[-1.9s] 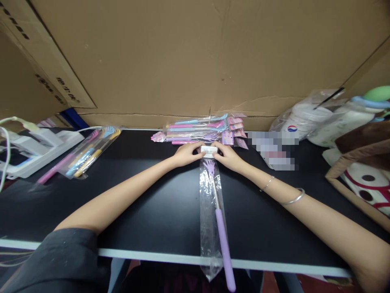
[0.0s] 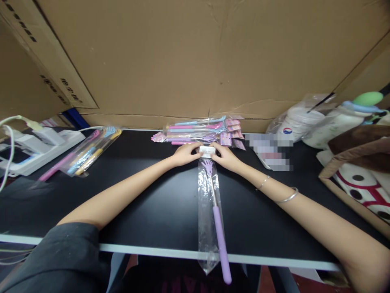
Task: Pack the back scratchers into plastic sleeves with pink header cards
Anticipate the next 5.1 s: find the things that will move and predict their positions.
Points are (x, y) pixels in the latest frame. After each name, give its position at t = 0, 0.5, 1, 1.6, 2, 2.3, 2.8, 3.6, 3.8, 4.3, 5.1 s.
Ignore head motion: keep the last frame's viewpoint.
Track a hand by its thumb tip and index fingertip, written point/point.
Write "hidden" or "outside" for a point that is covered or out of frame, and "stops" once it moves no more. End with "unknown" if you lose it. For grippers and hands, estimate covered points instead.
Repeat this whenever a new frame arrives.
purple back scratcher in plastic sleeve: (214, 204) (214, 204) (215, 205) (214, 206) (215, 207) (215, 207) (215, 206) (214, 204) (216, 202) (226, 206) (226, 201)
left hand: (203, 153)/(203, 152) (203, 153)/(203, 152) (203, 153)/(202, 152) (203, 149)/(202, 153) (203, 152)/(202, 153) (203, 153)/(203, 153) (199, 153)/(202, 152) (201, 153)/(203, 151) (204, 151)/(205, 147) (207, 153)/(211, 144) (202, 148)/(207, 143)
right hand: (211, 156)/(210, 153) (212, 156)/(210, 153) (212, 156)/(211, 153) (212, 156)/(210, 153) (208, 155)/(210, 153) (211, 156)/(210, 153) (213, 155)/(210, 153) (212, 149)/(211, 149) (211, 148)/(211, 147) (209, 152)/(211, 147) (213, 143)/(212, 148)

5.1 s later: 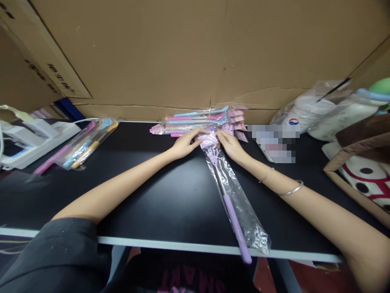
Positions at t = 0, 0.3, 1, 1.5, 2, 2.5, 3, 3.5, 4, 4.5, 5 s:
purple back scratcher in plastic sleeve: (227, 194) (224, 192) (200, 186) (207, 189) (207, 189) (208, 189) (206, 191) (202, 190) (202, 190) (204, 190) (207, 190)
left hand: (204, 140)/(208, 135) (203, 138)/(205, 133) (201, 138)/(204, 136) (202, 137)/(205, 135) (201, 138)/(205, 135) (202, 138)/(206, 135) (202, 138)/(206, 136) (202, 138)/(204, 136) (201, 138)/(204, 135) (201, 138)/(204, 135) (200, 139)/(200, 135)
right hand: (215, 135)/(213, 140) (209, 142)/(216, 142) (209, 141)/(217, 142) (214, 137)/(216, 143) (215, 138)/(216, 144) (214, 138)/(216, 144) (216, 141)/(214, 143) (216, 139)/(216, 142) (211, 139)/(215, 140) stops

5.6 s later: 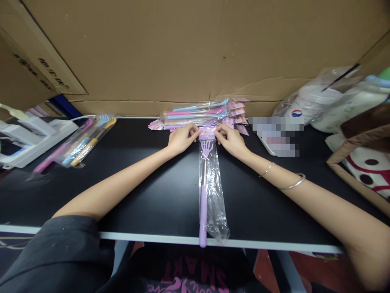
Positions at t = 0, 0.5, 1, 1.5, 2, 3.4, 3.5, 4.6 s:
purple back scratcher in plastic sleeve: (207, 184) (209, 189) (208, 191) stops
left hand: (201, 131)/(197, 133) (200, 136)/(196, 139) stops

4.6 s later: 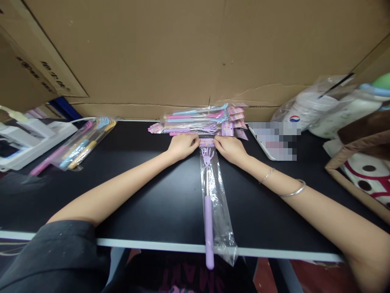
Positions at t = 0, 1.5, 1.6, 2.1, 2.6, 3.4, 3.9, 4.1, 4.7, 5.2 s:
purple back scratcher in plastic sleeve: (210, 196) (203, 193) (193, 189) (167, 172) (168, 177) (197, 146) (196, 145) (198, 133) (207, 96) (203, 108)
left hand: (199, 140)/(196, 144) (206, 142)/(197, 145) (206, 142)/(197, 143) (199, 143)/(201, 141) (198, 144)/(202, 144) (195, 147)/(196, 144) (192, 144)/(194, 143) (192, 134)/(193, 133) (197, 100)/(199, 97) (196, 109)/(198, 109)
right hand: (214, 141)/(215, 145) (214, 141)/(216, 145) (214, 141)/(215, 146) (211, 141)/(213, 147) (197, 163)/(191, 161) (213, 149)/(212, 146) (198, 162)/(202, 165) (197, 169)/(200, 172) (201, 165)/(198, 168) (200, 165)/(198, 167)

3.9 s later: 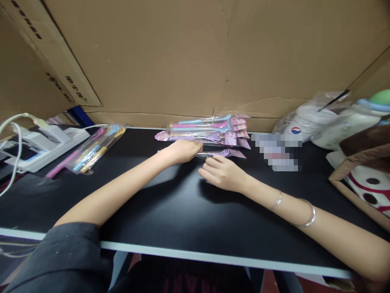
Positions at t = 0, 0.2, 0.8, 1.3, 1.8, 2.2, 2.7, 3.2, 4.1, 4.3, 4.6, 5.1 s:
purple back scratcher in plastic sleeve: (200, 153) (202, 141) (211, 108) (207, 118) hidden hidden hidden hidden hidden hidden hidden hidden
bunch of sleeved pink, blue and yellow back scratchers: (90, 149) (90, 149) (90, 149) (90, 149) (90, 149) (90, 149) (90, 149) (90, 149) (105, 153) (116, 155) (117, 157) (121, 161)
left hand: (196, 152)/(198, 151) (196, 143)/(197, 142) (202, 112)/(203, 109) (200, 119)/(202, 119) (199, 127)/(202, 123) (198, 159)/(201, 156) (198, 160)/(201, 157) (119, 136)/(117, 128) (117, 154)/(112, 143) (128, 158)/(121, 145) unknown
right hand: (202, 170)/(206, 173) (201, 177)/(204, 180) (204, 173)/(202, 175) (203, 173)/(201, 175) (203, 171)/(201, 174) (214, 159)/(210, 160) (217, 156)/(213, 157) stops

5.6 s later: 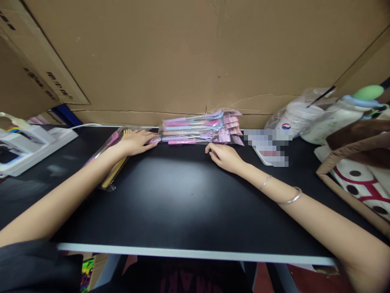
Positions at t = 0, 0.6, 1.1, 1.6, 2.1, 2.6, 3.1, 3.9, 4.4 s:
stack of pink header cards: (155, 140) (143, 152) (141, 155) stops
single pink header card: hidden hidden hidden hidden hidden (148, 157) (176, 150) (203, 159) (203, 151)
left hand: (157, 143)/(158, 136) (149, 154)/(148, 145) (181, 150)/(184, 140) (184, 141)/(188, 135) (151, 152)/(152, 144) (142, 163)/(142, 155) (168, 145)/(168, 146) (199, 153)/(202, 154) (200, 146)/(202, 148)
right hand: (212, 153)/(206, 153) (211, 153)/(206, 153) (211, 153)/(206, 153) (211, 153)/(206, 153) (211, 152)/(206, 152) (212, 152)/(206, 152) (211, 153)/(206, 152) (204, 154)/(204, 155) (204, 150)/(210, 150)

